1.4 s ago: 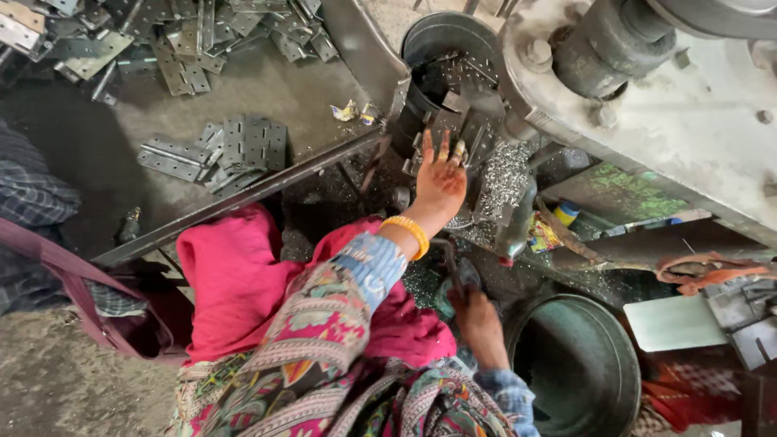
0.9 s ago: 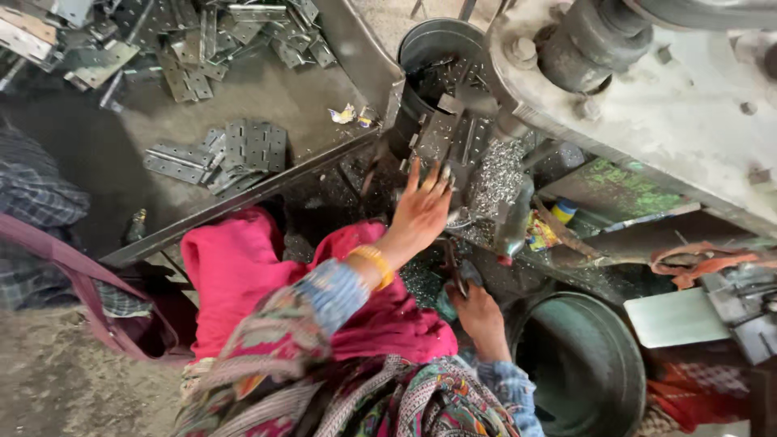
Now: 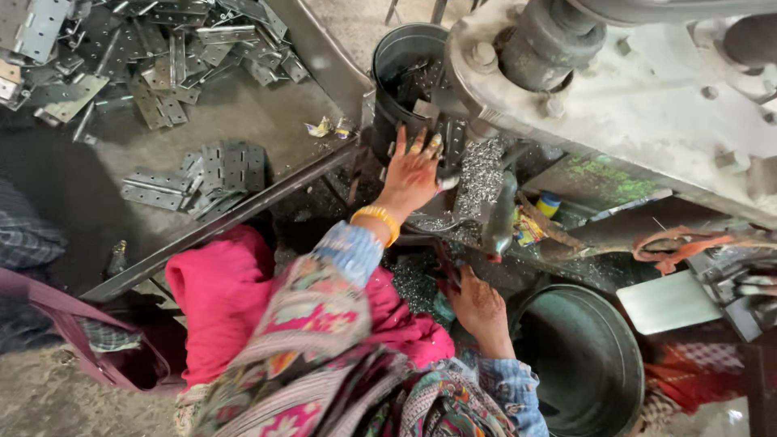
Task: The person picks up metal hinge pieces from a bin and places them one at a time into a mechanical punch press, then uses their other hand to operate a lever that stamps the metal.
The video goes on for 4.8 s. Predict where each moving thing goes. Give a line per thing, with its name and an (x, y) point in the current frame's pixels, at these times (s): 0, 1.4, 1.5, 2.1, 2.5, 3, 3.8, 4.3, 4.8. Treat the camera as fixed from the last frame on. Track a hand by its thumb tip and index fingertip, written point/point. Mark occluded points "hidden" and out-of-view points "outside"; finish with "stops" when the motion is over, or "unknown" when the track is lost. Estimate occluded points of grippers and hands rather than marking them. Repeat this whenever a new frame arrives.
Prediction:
bent metal lever handle: (444, 263) (443, 262) (447, 263) (436, 265) (436, 265) (428, 267) (430, 250) (429, 257) (431, 244)
perforated steel hinge: (449, 148) (443, 160) (444, 167) (442, 164) (442, 153) (441, 145) (333, 149) hidden hidden
perforated steel hinge: (234, 168) (234, 168) (234, 168) (234, 168) (234, 168) (234, 168) (234, 168) (239, 167) (383, 149)
left hand: (442, 184)/(440, 148) (435, 198)/(430, 185) (427, 208)/(425, 182) (429, 195)/(428, 178) (430, 187)/(426, 188) (426, 178)/(422, 176) (346, 170)/(346, 159) (235, 163)/(210, 160) (375, 151)/(374, 128)
right hand: (441, 282)/(461, 270) (437, 288)/(460, 270) (438, 285)/(463, 269) (443, 295)/(452, 294) (438, 297)/(447, 297) (430, 301)/(440, 303) (437, 304)/(456, 296) (434, 301)/(450, 296) (439, 295)/(454, 289)

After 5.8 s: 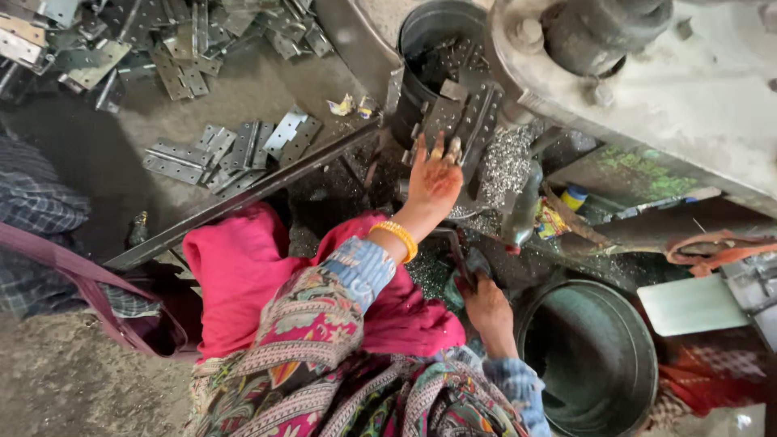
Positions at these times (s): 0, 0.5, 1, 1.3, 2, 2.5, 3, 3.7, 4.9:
perforated steel hinge: (477, 121) (472, 131) (478, 123) (466, 152) (466, 160) (472, 141) (469, 140) (474, 127) (472, 120)
left hand: (422, 144)/(441, 134) (431, 143)/(427, 124) (430, 119)/(452, 104) (450, 182)/(453, 161) (452, 189)/(455, 177) (456, 178)/(456, 160) (452, 167)/(451, 155) (447, 132)/(443, 110) (440, 126)/(440, 106)
right hand: (456, 289)/(469, 290) (451, 286)/(465, 288) (447, 284)/(455, 286) (464, 284)/(486, 273) (458, 283)/(480, 273) (449, 288)/(457, 293) (453, 288)/(463, 295) (451, 284)/(466, 290) (456, 280)/(470, 283)

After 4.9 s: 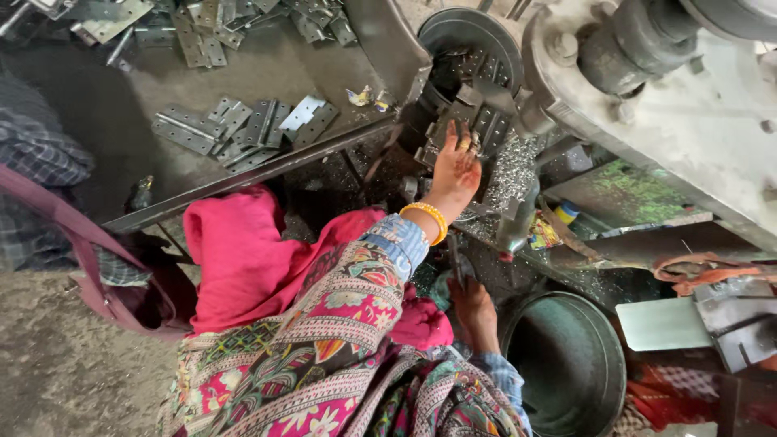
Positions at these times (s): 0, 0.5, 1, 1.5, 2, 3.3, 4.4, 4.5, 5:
bent metal lever handle: (453, 249) (449, 252) (442, 250) (437, 245) (442, 246) (461, 260) (443, 256) (451, 257) (441, 256)
shiny perforated steel hinge: (308, 120) (308, 120) (308, 120) (301, 119) (405, 122) (486, 125) (480, 146) (487, 130) (482, 125)
left hand: (453, 135)/(455, 116) (465, 142)/(462, 116) (459, 132)/(460, 110) (288, 130)/(274, 104) (399, 143)/(402, 129) (459, 179)/(464, 158) (456, 186)/(456, 169) (456, 184)/(456, 168) (460, 169)/(461, 151)
right hand: (446, 285)/(458, 291) (445, 287)/(455, 291) (440, 286)/(447, 294) (440, 296)/(446, 294) (438, 292)/(451, 295) (458, 279)/(475, 277) (446, 299)/(452, 298) (450, 296)/(456, 297) (438, 291)/(446, 296)

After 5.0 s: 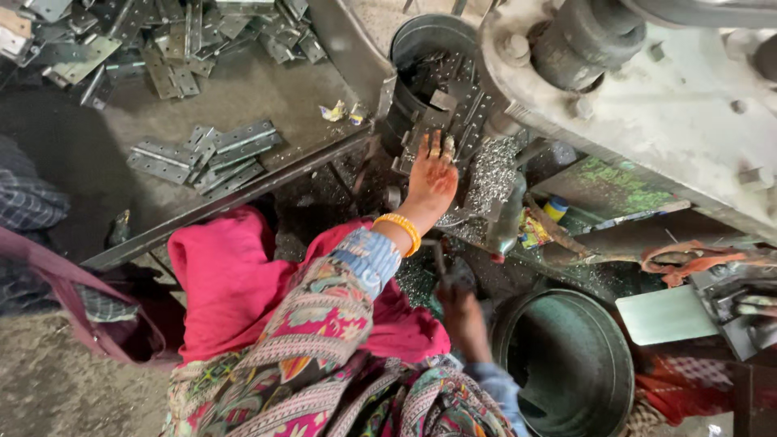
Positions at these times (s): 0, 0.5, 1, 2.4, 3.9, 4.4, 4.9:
bent metal lever handle: (438, 256) (436, 256) (454, 262) (434, 258) (448, 258) (441, 255) (432, 259)
shiny perforated steel hinge: (466, 121) (468, 127) (452, 182) (453, 154) (468, 153) (465, 147) (460, 142)
left hand: (447, 168)/(448, 150) (445, 154)/(450, 131) (433, 217)/(438, 200) (427, 187)/(421, 177) (446, 185)/(448, 173) (429, 171)/(425, 160) (423, 146)/(424, 126)
right hand: (437, 292)/(447, 296) (438, 287)/(440, 289) (448, 282)/(474, 272) (438, 294)/(447, 298) (447, 291)/(457, 300) (438, 289)/(448, 294) (435, 291)/(441, 298)

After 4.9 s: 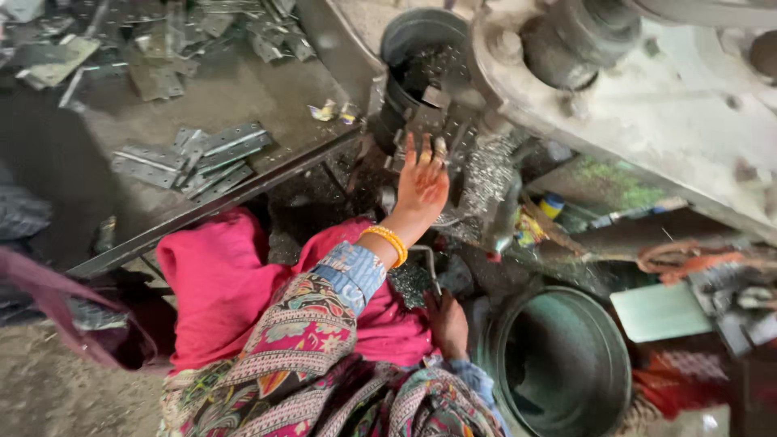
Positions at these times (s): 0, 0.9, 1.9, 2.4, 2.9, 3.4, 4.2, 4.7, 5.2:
perforated steel hinge: (233, 146) (233, 143) (455, 150) (462, 134) (468, 138) (462, 123) (460, 138) (470, 137) (463, 135)
left hand: (418, 145)/(418, 125) (288, 166)/(284, 139) (414, 178)/(416, 159) (448, 193)/(441, 162) (448, 197)/(443, 170) (421, 151)/(423, 128) (426, 145)/(431, 123) (434, 153)/(440, 132) (423, 158)/(419, 139)
right hand: (432, 290)/(439, 297) (441, 293)/(454, 299) (439, 294)/(457, 285) (436, 294)/(447, 294) (437, 298)/(449, 303) (438, 287)/(451, 290) stops

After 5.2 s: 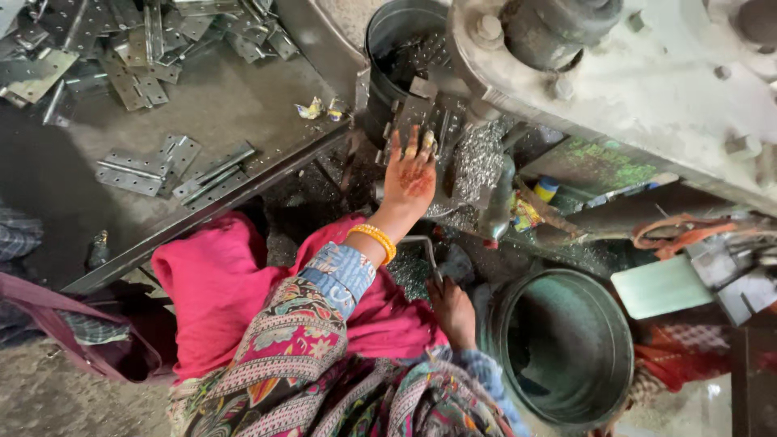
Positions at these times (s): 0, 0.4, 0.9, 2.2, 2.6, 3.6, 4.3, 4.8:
bent metal lever handle: (429, 249) (430, 252) (429, 254) (443, 259) (441, 258) (424, 255) (421, 254) (436, 261)
perforated steel hinge: (442, 132) (445, 140) (447, 130) (461, 140) (440, 159) (437, 152) (439, 132) (449, 125)
left hand: (407, 158)/(402, 138) (411, 158)/(419, 138) (416, 135)/(428, 115) (404, 157)/(403, 136) (420, 185)/(418, 167) (417, 185)/(413, 171) (400, 142)/(405, 122) (420, 151)/(419, 144)
right hand: (429, 286)/(442, 289) (432, 289)/(440, 292) (430, 293)/(440, 294) (447, 279)/(469, 276) (439, 283)/(458, 266) (425, 291)/(436, 294) (423, 288)/(433, 289) (426, 293)/(438, 296)

